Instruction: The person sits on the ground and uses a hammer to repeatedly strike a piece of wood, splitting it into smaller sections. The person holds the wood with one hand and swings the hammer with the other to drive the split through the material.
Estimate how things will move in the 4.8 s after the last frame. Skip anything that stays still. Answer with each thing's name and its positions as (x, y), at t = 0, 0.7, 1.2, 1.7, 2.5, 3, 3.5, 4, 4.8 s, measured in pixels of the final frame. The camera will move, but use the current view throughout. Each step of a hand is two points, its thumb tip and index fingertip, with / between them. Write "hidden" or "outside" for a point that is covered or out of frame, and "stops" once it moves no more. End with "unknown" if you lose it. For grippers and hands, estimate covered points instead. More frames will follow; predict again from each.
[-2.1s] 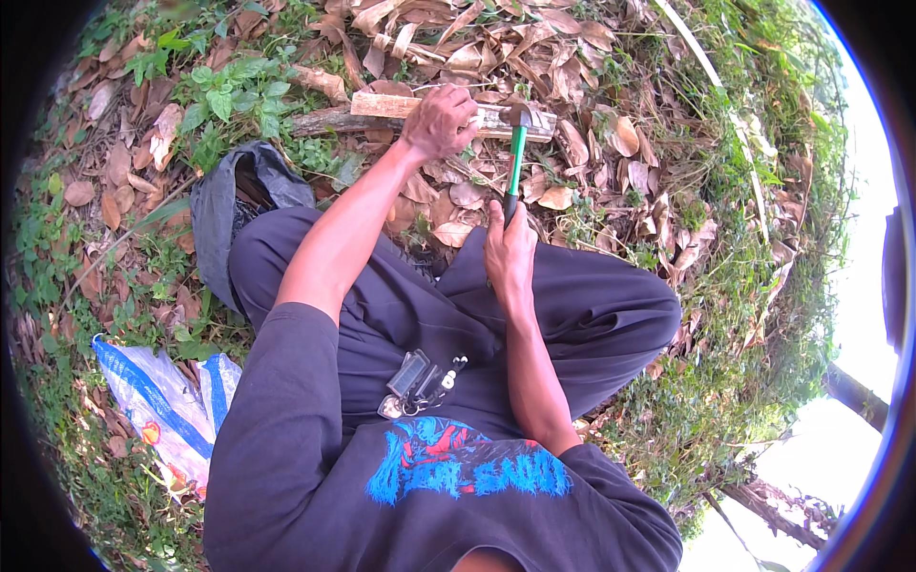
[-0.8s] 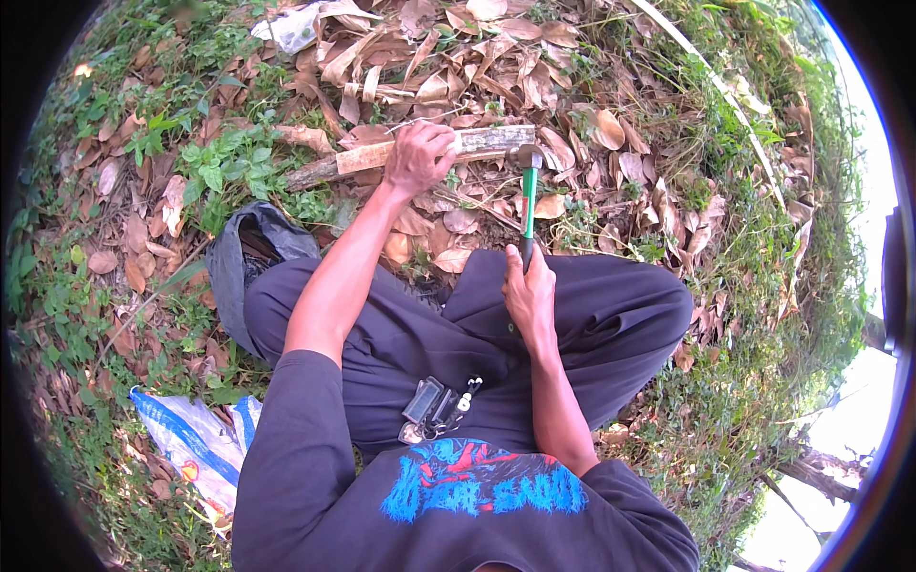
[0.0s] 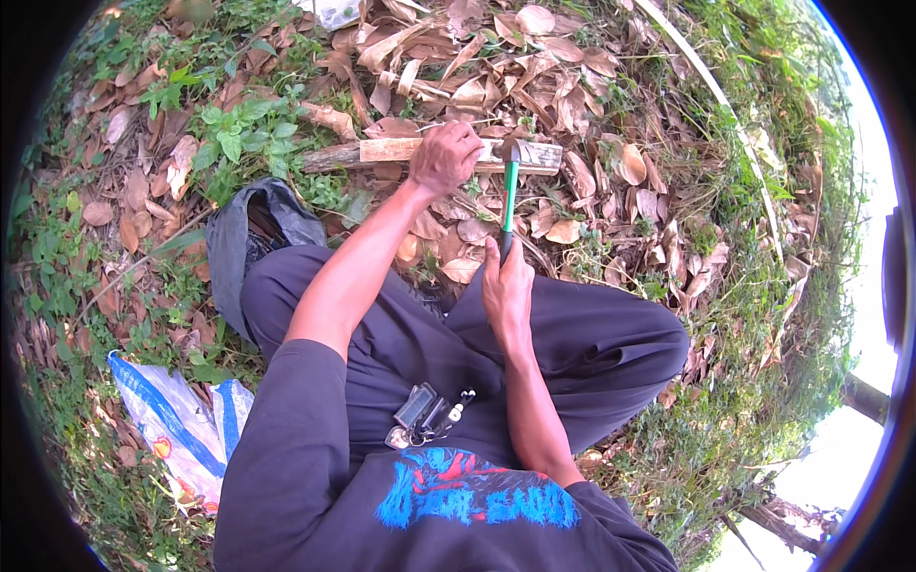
green-handled claw hammer: (510, 196) (506, 184) (517, 177) (508, 179) (515, 187) (506, 183) (509, 177) (539, 190) (541, 255)
left hand: (481, 150)/(477, 147) (479, 147)/(477, 144) (480, 146)/(475, 146) (480, 144)/(475, 147) (481, 148)/(479, 145) (482, 145)/(480, 146) (483, 147)/(478, 147) (483, 150)/(480, 140) (459, 163)/(464, 124)
right hand: (490, 239)/(500, 247) (489, 223)/(499, 232) (493, 221)/(508, 224) (491, 221)/(504, 231) (495, 229)/(505, 241) (490, 227)/(502, 234) (494, 218)/(504, 230) (516, 241)/(521, 255) (520, 298)/(521, 315)

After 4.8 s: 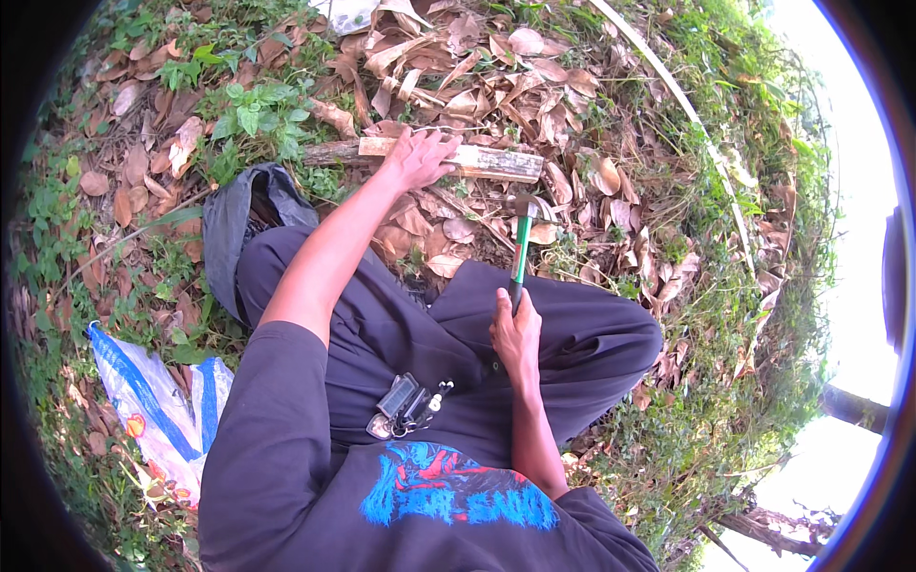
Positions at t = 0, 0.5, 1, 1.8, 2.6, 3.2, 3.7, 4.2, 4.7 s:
green-handled claw hammer: (521, 253) (511, 241) (493, 197) (505, 192) (492, 195) (481, 193) (516, 202) (505, 194) (496, 193)
right hand: (501, 292)/(500, 310) (491, 280)/(494, 299) (476, 236)/(484, 247) (479, 228)/(491, 237) (470, 235)/(481, 249) (470, 232)/(482, 243) (494, 236)/(494, 253) (490, 224)/(489, 238) (481, 225)/(483, 242)

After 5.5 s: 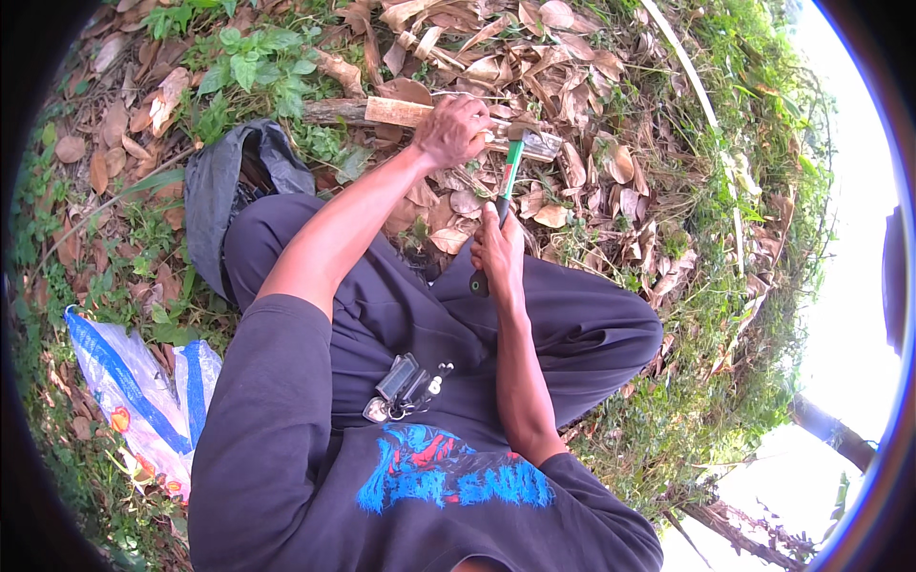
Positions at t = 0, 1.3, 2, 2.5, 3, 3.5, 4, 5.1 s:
green-handled claw hammer: (510, 174) (506, 169) (514, 172) (507, 157) (527, 157) (506, 155) (511, 152) (526, 157)
right hand: (488, 207)/(485, 220) (485, 205)/(493, 217) (489, 203)/(497, 211) (489, 193)/(492, 211) (498, 195)/(505, 210) (490, 196)/(497, 208) (495, 190)/(504, 202) (496, 197)/(504, 209)

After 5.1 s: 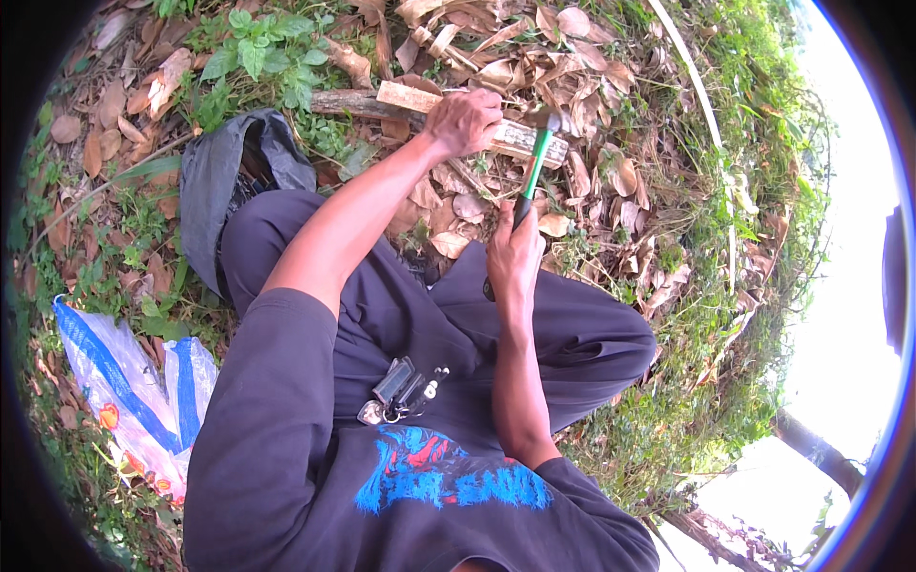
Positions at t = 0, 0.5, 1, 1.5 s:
green-handled claw hammer: (534, 167) (513, 162) (532, 157) (528, 172)

